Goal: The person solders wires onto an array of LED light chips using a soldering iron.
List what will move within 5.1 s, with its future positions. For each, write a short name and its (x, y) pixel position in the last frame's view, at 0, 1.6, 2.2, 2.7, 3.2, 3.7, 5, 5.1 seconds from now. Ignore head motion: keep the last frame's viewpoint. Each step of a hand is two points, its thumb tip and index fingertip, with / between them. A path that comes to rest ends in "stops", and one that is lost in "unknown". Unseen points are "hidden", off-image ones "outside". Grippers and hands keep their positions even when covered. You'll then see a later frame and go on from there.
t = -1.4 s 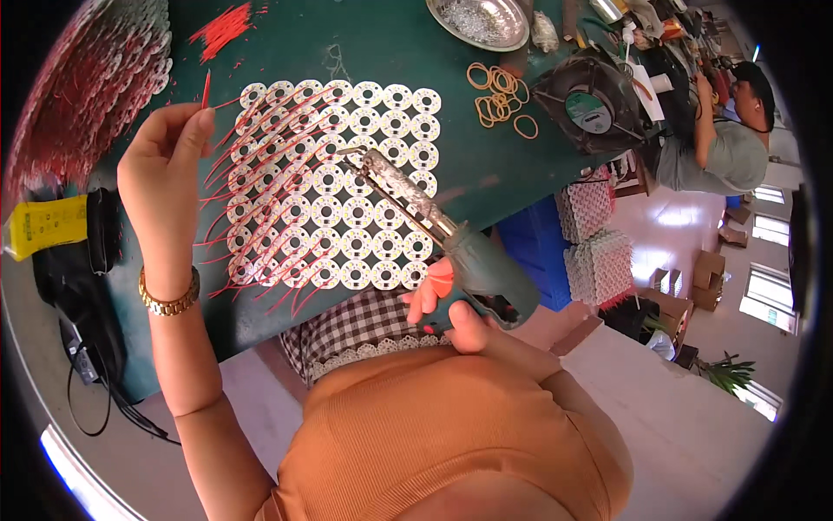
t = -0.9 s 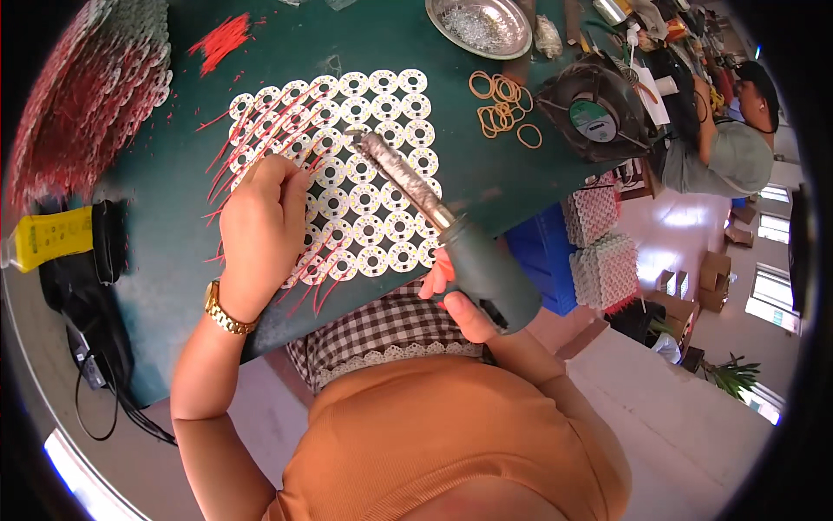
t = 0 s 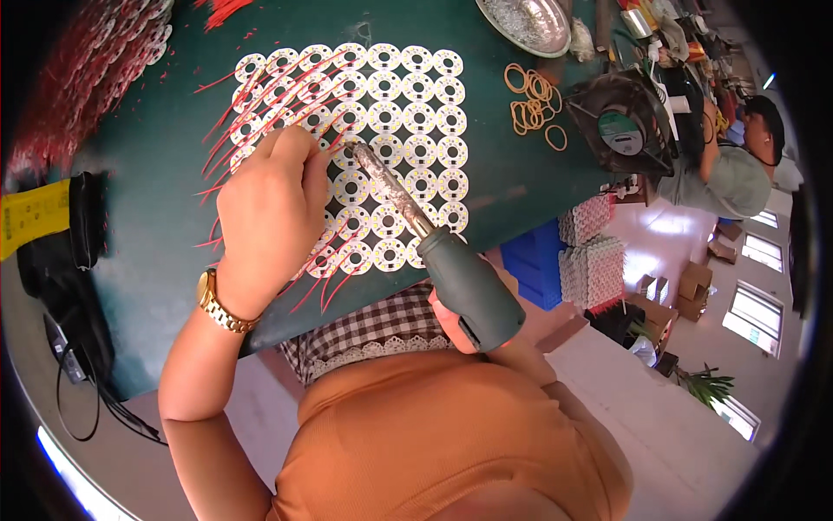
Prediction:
soldering iron with dark green handle: (431, 236) (433, 234) (462, 230) (459, 249) (442, 242) (441, 242) (438, 266) (439, 266)
small bunch of red wires: (332, 146) (335, 142) (333, 144) (340, 159) (345, 161) (345, 161) (341, 183) (341, 183)
left hand: (317, 155)/(307, 159) (323, 154)/(309, 160) (321, 155)/(306, 158) (329, 170)/(316, 176) (331, 168)/(316, 176) (330, 167)/(317, 174) (323, 190)/(308, 194) (324, 191)/(309, 196)
right hand: (422, 307)/(432, 281) (426, 304)/(438, 278) (454, 285)/(447, 270) (458, 312)/(452, 294) (433, 310)/(444, 283) (433, 304)/(445, 278) (423, 323)/(432, 294) (439, 315)/(444, 296)

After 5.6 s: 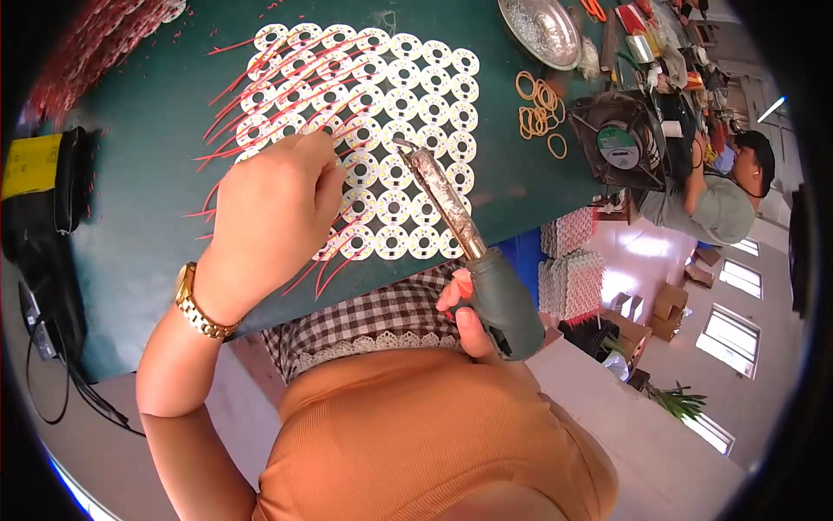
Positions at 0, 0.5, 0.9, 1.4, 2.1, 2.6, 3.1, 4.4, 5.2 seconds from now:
soldering iron with dark green handle: (478, 257) (469, 255) (463, 239) (475, 238) (452, 266) (444, 270) (441, 275) (490, 260) (461, 312)
bunch of red wires: hidden hidden outside (276, 25) (337, 189) (340, 193) (341, 194) (301, 201) (364, 245)
left hand: (330, 171)/(315, 176) (241, 4)/(233, 2) outside (256, 42)/(248, 55) (313, 202)/(308, 204) (318, 204)/(311, 209) (316, 206)/(311, 208) (285, 225)/(284, 229) (337, 258)/(340, 262)
right hand: (453, 318)/(451, 274) (454, 305)/(459, 283) (442, 287)/(446, 290) (465, 298)/(468, 259) (454, 289)/(451, 270) (434, 293)/(433, 288) (438, 322)/(442, 293) (471, 332)/(471, 280) (452, 340)/(455, 323)

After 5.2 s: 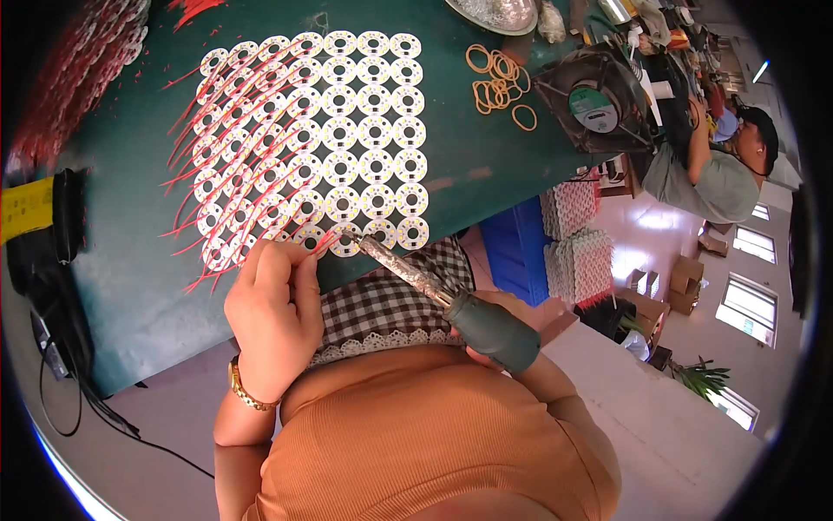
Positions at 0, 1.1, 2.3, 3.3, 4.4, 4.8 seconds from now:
soldering iron with dark green handle: (452, 303) (480, 304) (463, 317) (472, 312) (465, 319) (474, 317)
bunch of red wires: (323, 244) (322, 242) (341, 256) stops
left hand: (299, 258)/(300, 262) (301, 259)/(301, 258) (319, 267)/(316, 271) stops
right hand: (444, 333)/(447, 316) (456, 318)/(465, 327) (466, 332)/(474, 330) (465, 350)/(469, 333) (461, 335)/(474, 336) (461, 331)/(464, 330)

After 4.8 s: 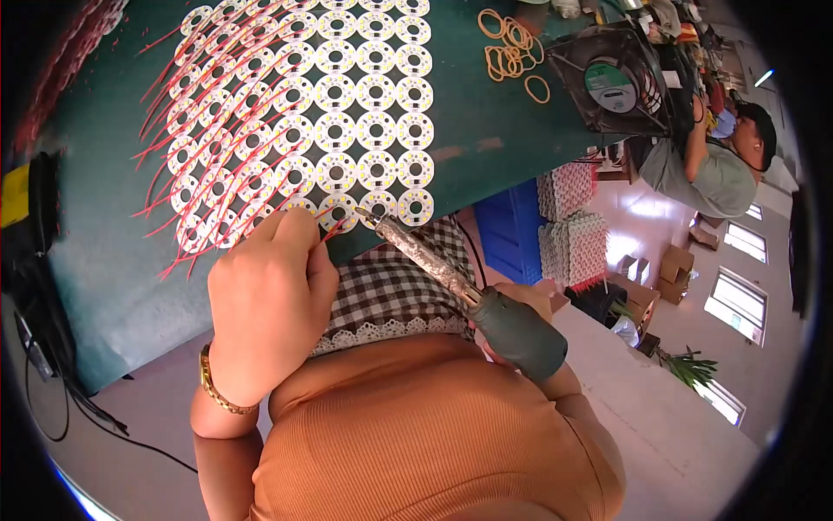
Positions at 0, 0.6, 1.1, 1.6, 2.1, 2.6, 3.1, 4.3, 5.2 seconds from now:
soldering iron with dark green handle: (475, 300) (469, 297) (487, 284) (476, 277) (450, 281) (455, 279) (467, 279) (449, 282) (471, 278)
bunch of red wires: (329, 233) (329, 232) (326, 235) (320, 198) (326, 197) (328, 196) (326, 197) (310, 186) (286, 234)
left hand: (310, 247)/(303, 251) (309, 248)/(303, 252) (308, 250)/(301, 254) (306, 210)/(297, 219) (302, 211)/(295, 217) (304, 210)/(296, 218) (301, 212)/(293, 220) (292, 198)/(291, 205) (302, 203)/(296, 200)
right hand: (461, 316)/(463, 313) (460, 327)/(463, 295) (463, 319)/(472, 308) (452, 287)/(456, 304) (440, 317)/(448, 292) (440, 314)/(453, 291) (451, 295)/(455, 300) (440, 311)/(449, 296) (446, 302)/(456, 303)

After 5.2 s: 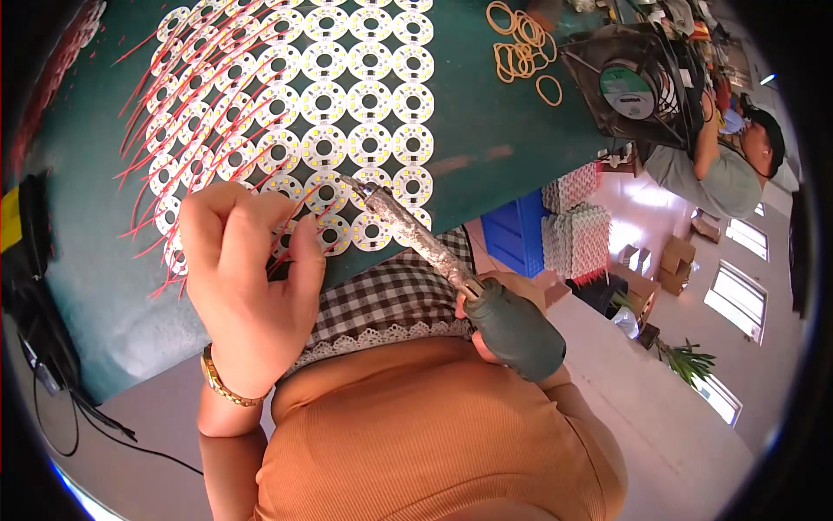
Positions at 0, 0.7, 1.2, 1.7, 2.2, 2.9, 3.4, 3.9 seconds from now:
soldering iron with dark green handle: (474, 289) (473, 289) (470, 290) (462, 291) (470, 292) (453, 286) (444, 290) (444, 280)
left hand: (297, 221)/(289, 222) (305, 219)/(303, 215) (319, 219)/(316, 218) (313, 214)/(318, 219) (314, 214)/(317, 222) (308, 234)/(315, 187) (297, 243)/(309, 188) (281, 250)/(310, 187)
right hand: (448, 314)/(457, 313) (452, 327)/(466, 319) (454, 316)/(464, 320) (448, 325)/(454, 309) (453, 329)/(456, 309) (438, 307)/(451, 297) (443, 294)/(453, 308) (436, 293)/(445, 297)

